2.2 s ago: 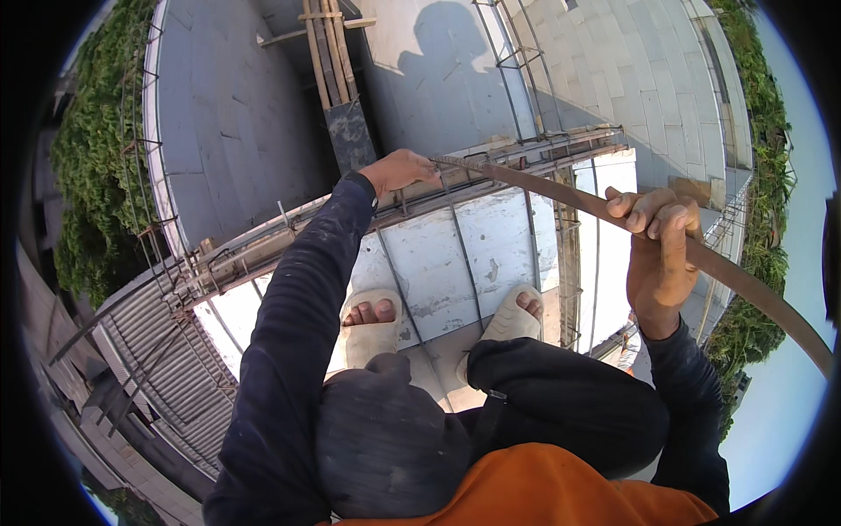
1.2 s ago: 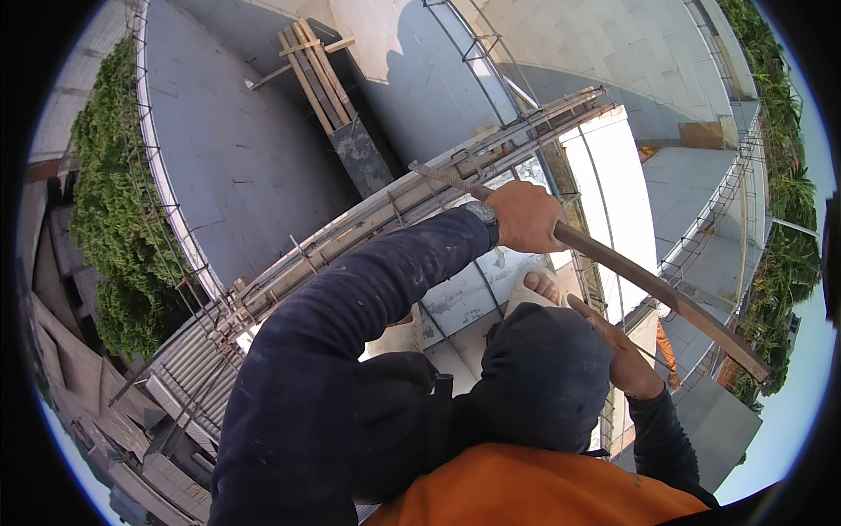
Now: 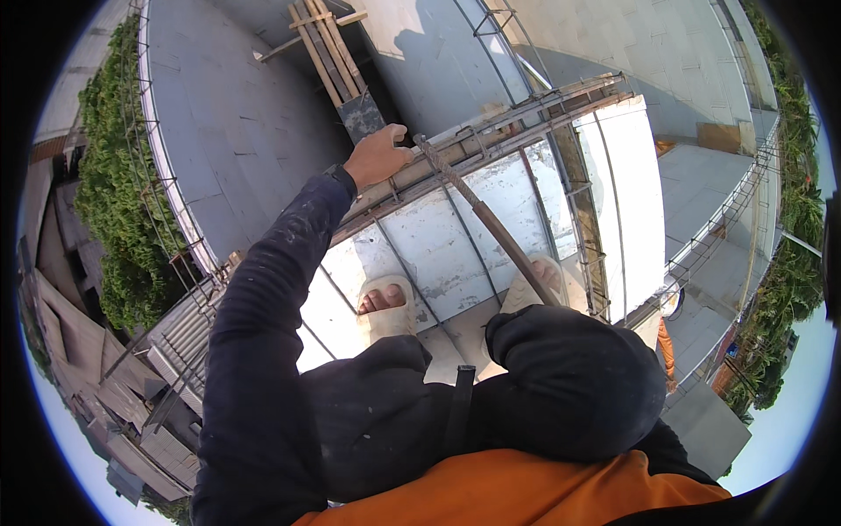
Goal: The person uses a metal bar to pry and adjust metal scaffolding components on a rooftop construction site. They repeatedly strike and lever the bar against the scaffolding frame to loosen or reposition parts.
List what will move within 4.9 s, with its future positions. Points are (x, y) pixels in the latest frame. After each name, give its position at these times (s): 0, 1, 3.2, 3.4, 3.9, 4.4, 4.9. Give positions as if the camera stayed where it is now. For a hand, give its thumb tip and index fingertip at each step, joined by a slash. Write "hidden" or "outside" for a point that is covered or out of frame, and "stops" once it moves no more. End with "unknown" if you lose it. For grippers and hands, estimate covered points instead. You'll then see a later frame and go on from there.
long rusty metal bending bar: (515, 254) (468, 82) (386, 57) (378, 59) (378, 44) (383, 26) (377, 41)
left hand: (419, 157)/(418, 137) (489, 120)/(474, 140) (435, 168)/(433, 163) (431, 170)/(430, 163) (428, 171)/(426, 159) (432, 166)/(429, 155) (423, 174)/(420, 165)
right hand: (554, 345)/(561, 323) outside (337, 44)/(344, 59) (332, 27)/(346, 48) outside/(346, 9) outside (340, 15)/(338, 13)

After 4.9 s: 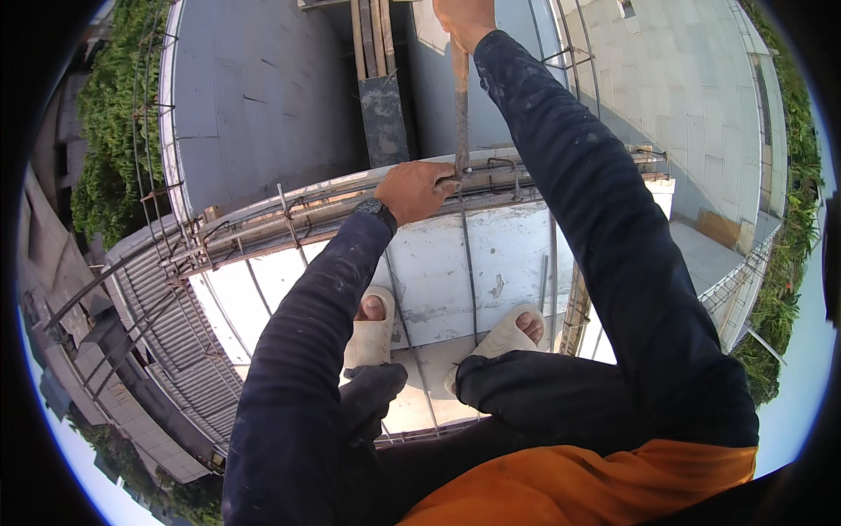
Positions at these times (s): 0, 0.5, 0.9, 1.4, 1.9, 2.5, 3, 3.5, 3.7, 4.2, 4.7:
long rusty metal bending bar: (459, 26) (476, 14) (471, 19) (474, 24) (489, 26) (494, 44) (579, 94) (701, 246) (687, 287) (700, 193) (556, 13)
left hand: (454, 187)/(453, 175) (465, 183)/(465, 168) (468, 186)/(469, 167) (466, 187)/(465, 169) (459, 186)/(460, 164) outside unknown
right hand: outside outside outside outside outside outside (596, 27)/(597, 14) (670, 215)/(662, 209) (661, 260)/(656, 250) (659, 157)/(656, 159) outside

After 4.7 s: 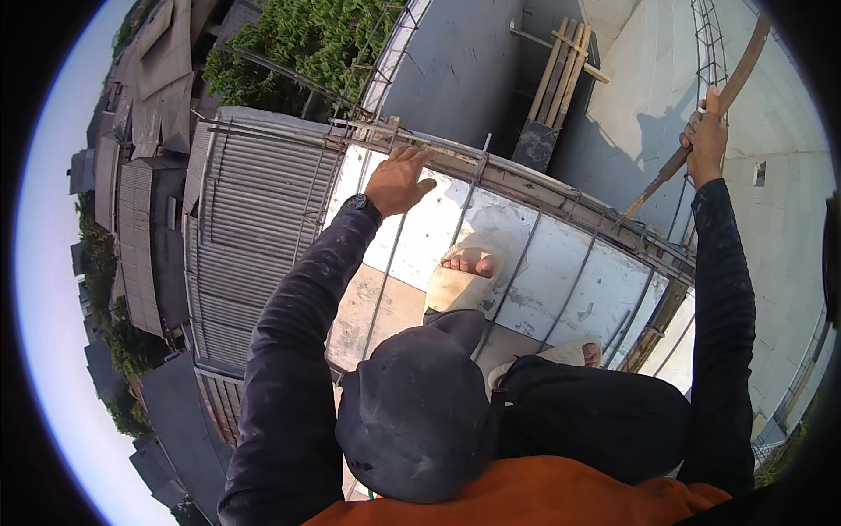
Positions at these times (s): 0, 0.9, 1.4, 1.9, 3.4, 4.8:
long rusty metal bending bar: (700, 131) (607, 57) (569, 99) (535, 128) (520, 137) (520, 105)
left hand: (433, 185)/(427, 152) (479, 175)/(481, 163) (477, 181)/(478, 170) (477, 177)/(479, 169) (477, 162)/(480, 167) (477, 161)/(478, 166)
right hand: (709, 90)/(700, 109) (615, 9)/(602, 20) (572, 62)/(566, 74) (537, 99)/(533, 109) (512, 111)/(512, 118) (504, 79)/(505, 81)

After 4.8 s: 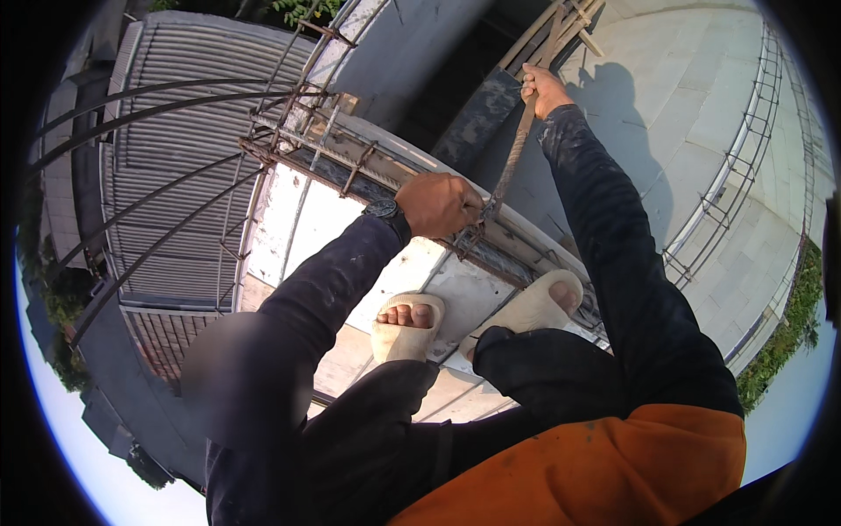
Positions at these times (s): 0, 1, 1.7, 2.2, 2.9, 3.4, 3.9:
long rusty metal bending bar: (531, 105) (543, 112) (562, 86) (606, 102) (644, 256) (551, 98) (614, 96)
right hand: (524, 64)/(524, 67) (549, 70)/(547, 84) (578, 27)/(573, 39) (646, 44)/(634, 55) (641, 114)/(631, 133) outside (663, 38)/(641, 47)

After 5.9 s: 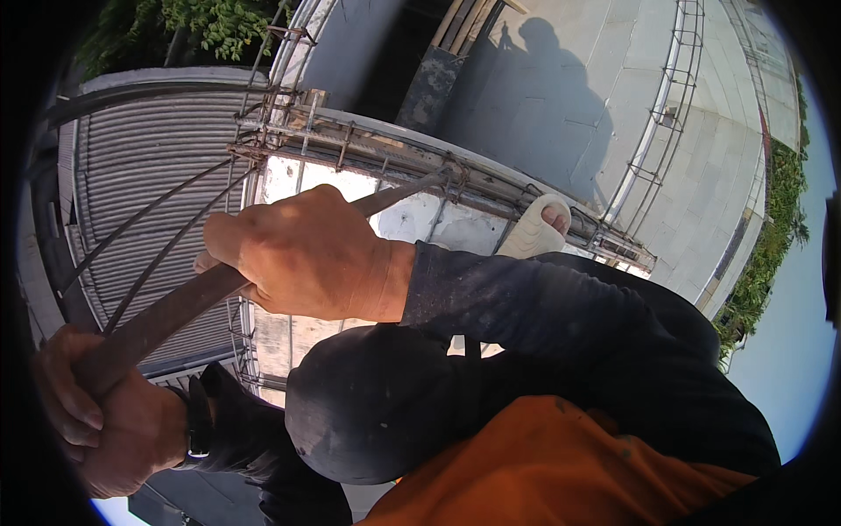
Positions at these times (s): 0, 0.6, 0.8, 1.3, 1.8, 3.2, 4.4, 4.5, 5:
long rusty metal bending bar: (243, 270) (211, 333) (409, 28) (602, 70) (560, 12) outside outside outside (429, 58)
right hand: (234, 272)/(244, 252) (248, 291)/(245, 271) (314, 67)/(378, 65) (639, 16)/(634, 37) outside outside outside outside (459, 25)/(442, 36)

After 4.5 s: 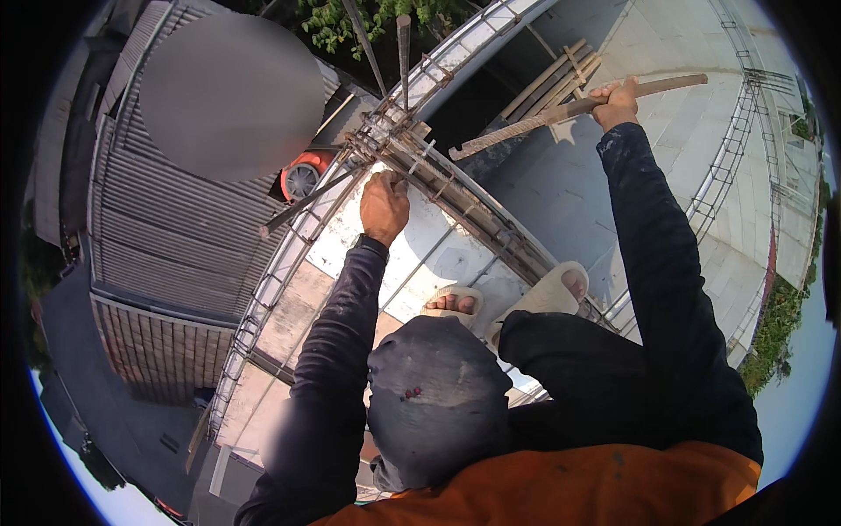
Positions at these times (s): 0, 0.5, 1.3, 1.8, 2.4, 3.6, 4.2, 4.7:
long rusty metal bending bar: (585, 104) (513, 134) (485, 152) (471, 165) (470, 161) (504, 92) (511, 73) (509, 77)
left hand: (401, 185)/(399, 181) (397, 192)/(392, 191) (396, 196)/(391, 196) (400, 197)/(395, 198) (416, 185)/(370, 178) (415, 177)/(388, 187) (417, 177)/(390, 181) (394, 205)/(390, 202)
right hand: (636, 82)/(614, 88) (547, 116)/(531, 120) (507, 135)/(499, 137) (489, 140)/(482, 145) (483, 137)/(482, 138) (510, 61)/(517, 65) (520, 38)/(525, 41) (529, 41)/(523, 48)

